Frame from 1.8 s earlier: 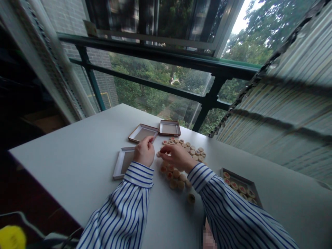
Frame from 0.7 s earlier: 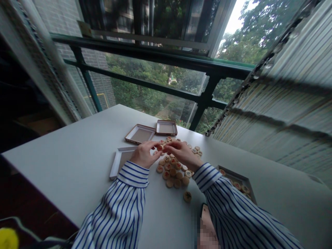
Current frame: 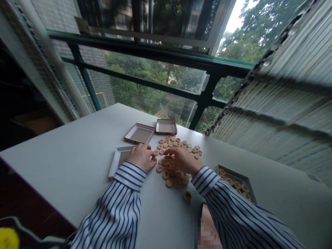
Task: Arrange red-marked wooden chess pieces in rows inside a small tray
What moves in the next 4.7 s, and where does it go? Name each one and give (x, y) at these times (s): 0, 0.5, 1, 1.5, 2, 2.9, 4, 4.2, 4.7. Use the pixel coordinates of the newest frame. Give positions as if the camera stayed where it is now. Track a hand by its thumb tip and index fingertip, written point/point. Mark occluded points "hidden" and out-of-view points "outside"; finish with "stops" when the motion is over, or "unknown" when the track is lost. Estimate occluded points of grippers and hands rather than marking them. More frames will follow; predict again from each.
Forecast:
handful of round wooden chess pieces: (154, 158) (153, 157) (154, 155) (156, 152) (162, 150) (160, 153) hidden hidden hidden
left hand: (155, 159)/(155, 158) (155, 160)/(155, 159) (154, 157)/(157, 153) (155, 153)/(160, 148) (165, 154)/(164, 147) (162, 156)/(164, 150) (162, 159)/(162, 157) (163, 159)/(162, 160) (162, 158)/(163, 154)
right hand: (167, 157)/(163, 156) (164, 164)/(162, 163) (163, 164)/(163, 165) (164, 155)/(162, 156) (167, 148)/(165, 150) (173, 144)/(170, 147) (174, 148)/(173, 149) (173, 149)/(173, 149) (169, 150)/(171, 150)

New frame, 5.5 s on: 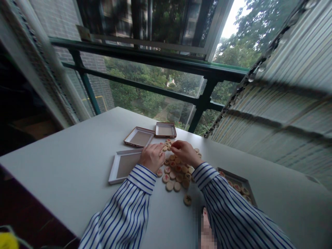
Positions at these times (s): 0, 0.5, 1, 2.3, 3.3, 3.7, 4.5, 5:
handful of round wooden chess pieces: (164, 149) (167, 150) (167, 150) (167, 146) (153, 148) (158, 148) hidden hidden
left hand: (164, 152)/(166, 146) (169, 153)/(169, 144) (169, 152)/(169, 145) (167, 148)/(167, 144) (157, 144)/(158, 142) (162, 146)/(164, 145) (173, 159)/(175, 159) (173, 159)/(174, 159)
right hand: (171, 148)/(171, 149) (172, 147)/(169, 148) (171, 147)/(168, 150) (168, 151)/(166, 144) (167, 154)/(169, 154) (176, 150)/(175, 148) (183, 149)/(180, 147) (181, 148)/(179, 148)

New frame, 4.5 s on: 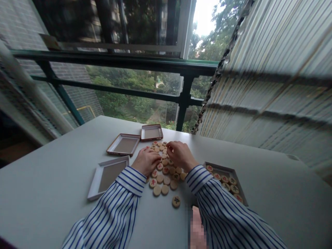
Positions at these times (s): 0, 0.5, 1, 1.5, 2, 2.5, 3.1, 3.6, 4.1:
left hand: (160, 161)/(163, 161) (161, 161)/(162, 161) (158, 151)/(159, 149) (156, 147)/(157, 149) (155, 146)/(156, 150) (157, 148)/(156, 149) (150, 146)/(151, 147) (148, 146)/(148, 146) (152, 150)/(153, 149)
right hand: (169, 149)/(166, 148) (167, 149)/(165, 149) (166, 148)/(164, 146) (161, 150)/(158, 146) (159, 150)/(156, 148) (158, 154)/(155, 149) (159, 160)/(159, 156) (157, 162)/(160, 160) (165, 156)/(164, 157)

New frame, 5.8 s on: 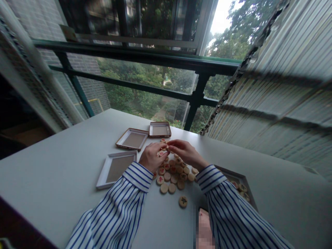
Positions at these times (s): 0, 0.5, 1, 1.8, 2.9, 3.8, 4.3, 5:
left hand: (168, 152)/(168, 147) (167, 152)/(168, 147) (164, 152)/(165, 146) (164, 152)/(165, 147) (164, 153)/(166, 149) (174, 162)/(173, 160) stops
right hand: (169, 147)/(166, 146) (167, 149)/(166, 147) (173, 151)/(170, 149) (174, 155)/(171, 153) (170, 156)/(172, 155) (177, 150)/(176, 151) (176, 150)/(175, 150) (176, 149)/(175, 147)

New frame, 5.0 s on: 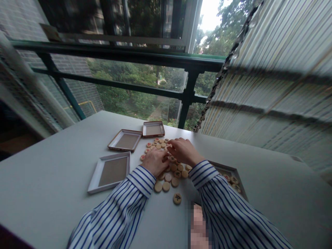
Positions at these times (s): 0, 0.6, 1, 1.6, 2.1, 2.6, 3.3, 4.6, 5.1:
handful of round wooden chess pieces: hidden hidden (159, 145) (158, 146) (157, 147) hidden hidden (147, 145) (152, 146)
left hand: (167, 159)/(168, 158) (164, 147)/(162, 147) (159, 143)/(159, 144) (160, 145)/(159, 148) (159, 145)/(157, 147) (156, 144)/(155, 147) (154, 143)/(153, 145) (147, 147)/(149, 143) (154, 149)/(155, 143)
right hand: (169, 148)/(168, 146) (170, 142)/(167, 141) (164, 146)/(159, 142) (162, 148)/(161, 149) (161, 152)/(158, 149) (165, 156)/(165, 154) (166, 161)/(168, 160) (159, 148)/(159, 148) (156, 144)/(156, 144)

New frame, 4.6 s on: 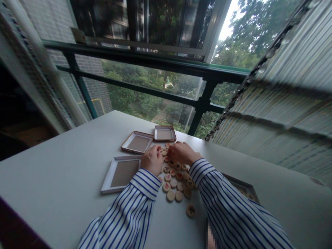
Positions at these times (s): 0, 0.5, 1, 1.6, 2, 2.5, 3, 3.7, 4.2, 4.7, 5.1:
handful of round wooden chess pieces: (160, 150) (164, 152) (165, 152) (167, 150) (169, 149) (172, 151) (180, 158) (193, 168) (215, 173) (218, 176) (220, 180)
left hand: (159, 152)/(162, 148) (166, 154)/(167, 148) (168, 153)/(168, 147) (170, 152)/(169, 147) (172, 152)/(169, 147) (175, 155)/(173, 147) (183, 163)/(181, 155) (198, 174)/(194, 165) (221, 179)/(216, 169) (226, 181)/(219, 173) (227, 183)/(220, 177)
right hand: (171, 154)/(170, 154) (170, 150)/(168, 149) (169, 148)/(167, 149) (170, 149)/(168, 150) (175, 148)/(171, 150) (194, 145)/(189, 146) (214, 153)/(206, 152) (229, 171)/(217, 168) (239, 178)/(225, 171) (236, 177)/(226, 172) (231, 183)/(223, 182)

